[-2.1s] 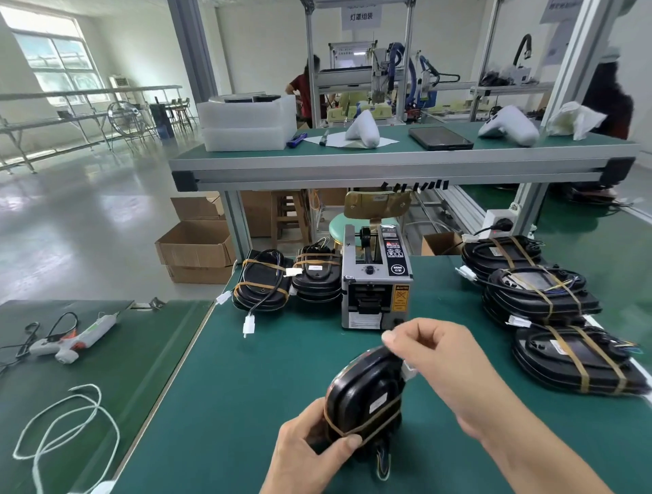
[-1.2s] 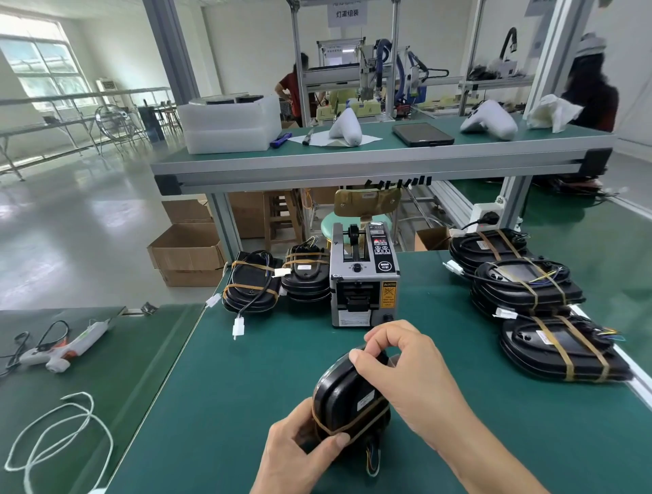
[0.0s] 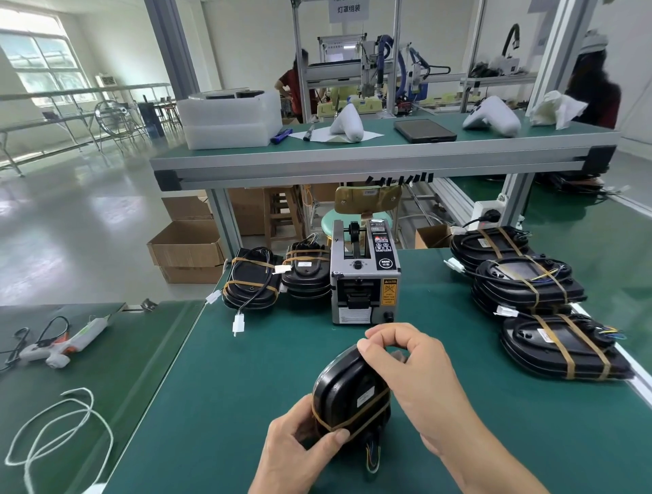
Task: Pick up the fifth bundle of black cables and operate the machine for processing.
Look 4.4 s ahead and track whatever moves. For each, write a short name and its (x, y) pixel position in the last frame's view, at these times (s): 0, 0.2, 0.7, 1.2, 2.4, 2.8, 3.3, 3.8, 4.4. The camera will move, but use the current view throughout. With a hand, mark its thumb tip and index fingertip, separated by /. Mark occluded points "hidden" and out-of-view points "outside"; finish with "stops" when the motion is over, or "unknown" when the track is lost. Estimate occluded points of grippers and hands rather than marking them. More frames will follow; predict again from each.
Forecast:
black banded unit with cable and white plug: (351, 397) (351, 398) (352, 397) (353, 398) (347, 388) (348, 393) (344, 403) (369, 395) (365, 399)
left hand: (349, 424)/(339, 391) (349, 424)/(338, 390) (349, 424)/(338, 392) (350, 425)/(339, 394) (349, 437)/(341, 390) (319, 418)/(332, 387) (336, 419)/(331, 379) (342, 414)/(332, 375) (340, 416)/(334, 375)
right hand: (360, 343)/(365, 352) (359, 348)/(364, 354) (357, 346)/(362, 342) (360, 345)/(364, 334) (374, 352)/(355, 343) (353, 366)/(344, 340) (341, 388)/(340, 362) (367, 298)/(365, 299) (360, 296)/(366, 296)

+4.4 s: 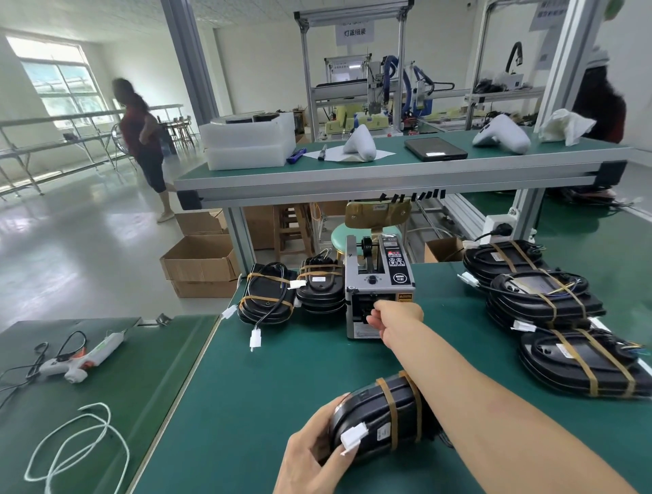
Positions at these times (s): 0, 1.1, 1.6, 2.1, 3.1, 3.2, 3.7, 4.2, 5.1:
black banded unit with cable and white plug: (385, 416) (373, 427) (370, 428) (366, 427) (368, 426) (368, 425) (372, 424) (371, 422) (387, 418)
right hand: (375, 310)/(380, 311) (371, 399)/(377, 417) (372, 395)/(377, 417) (372, 397)/(375, 415) (368, 394)/(379, 411) (369, 394)/(381, 402) (367, 388)/(380, 380) (376, 379)/(378, 371) (376, 310)/(380, 309)

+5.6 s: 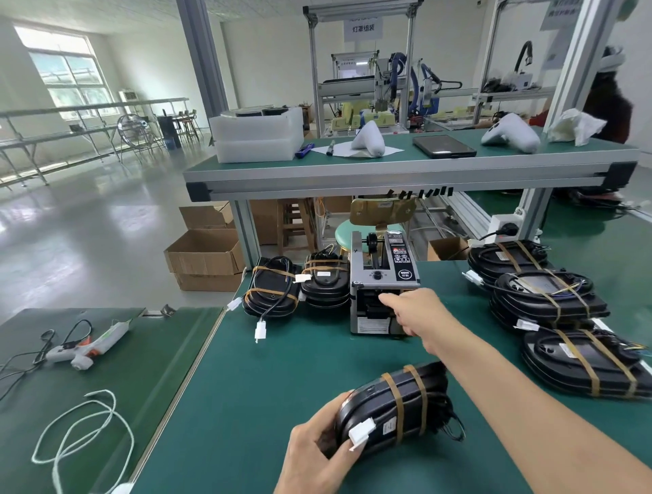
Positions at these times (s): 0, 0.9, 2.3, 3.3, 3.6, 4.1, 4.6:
black banded unit with cable and white plug: (392, 409) (394, 409) (393, 408) (394, 407) (396, 407) (393, 384) (351, 398)
left hand: (367, 430)/(358, 386) (369, 427)/(357, 387) (364, 429)/(356, 387) (368, 432)/(359, 390) (367, 424)/(354, 385) (334, 459)/(358, 400) (371, 434)/(353, 387)
right hand: (382, 298)/(407, 304) (429, 359)/(443, 374) (432, 363)/(447, 377) (439, 355)/(431, 356) (432, 361)/(423, 379) (407, 330)/(409, 339) (339, 373)/(352, 371)

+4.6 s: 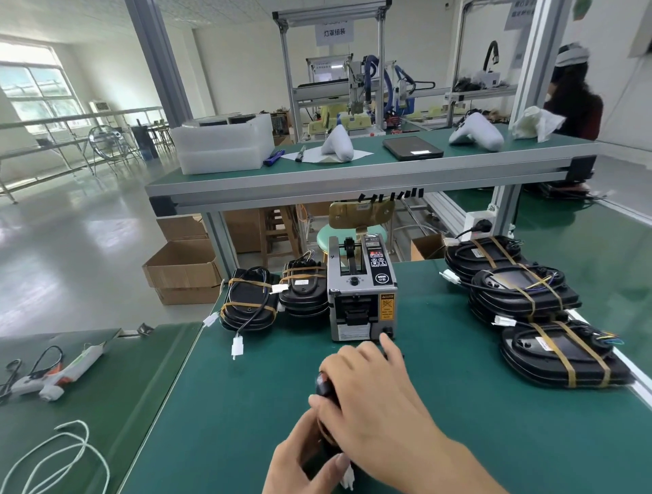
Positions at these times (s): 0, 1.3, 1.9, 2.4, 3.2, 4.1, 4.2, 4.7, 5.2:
black banded unit with cable and white plug: (330, 413) (354, 404) (354, 406) (351, 404) (356, 405) (352, 412) stops
left hand: (353, 448)/(334, 399) (350, 441)/(334, 398) stops
right hand: (313, 390)/(328, 385) (367, 310)/(365, 313) (359, 310)/(362, 313) (359, 308)/(361, 313) (366, 333)/(368, 339) (355, 362)/(358, 370) stops

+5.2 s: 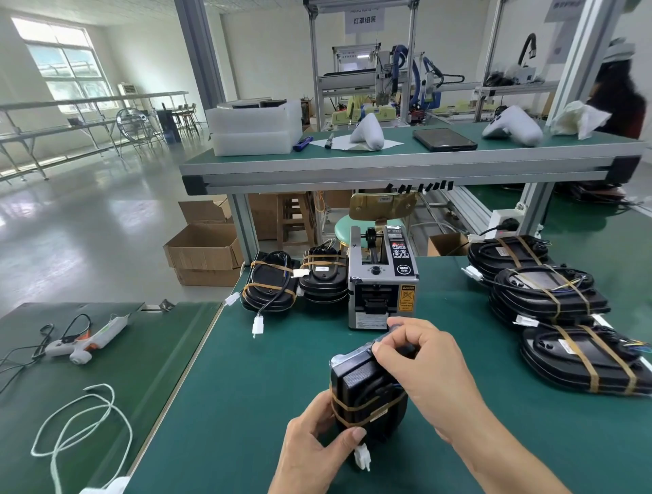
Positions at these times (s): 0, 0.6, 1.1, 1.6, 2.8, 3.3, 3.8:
right hand: (375, 350)/(377, 355) (375, 352)/(385, 367) (374, 346)/(386, 348) (364, 351)/(390, 342) (420, 330)/(418, 310) (429, 395)/(423, 391) unknown

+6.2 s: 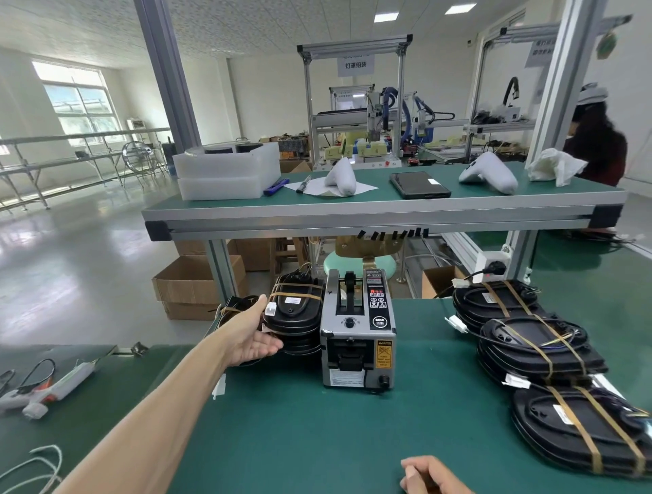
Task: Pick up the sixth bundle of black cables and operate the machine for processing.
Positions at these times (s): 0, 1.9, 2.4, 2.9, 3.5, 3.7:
black banded unit with cable and white plug: (540, 342) hidden hidden (510, 360) (356, 469) (356, 472)

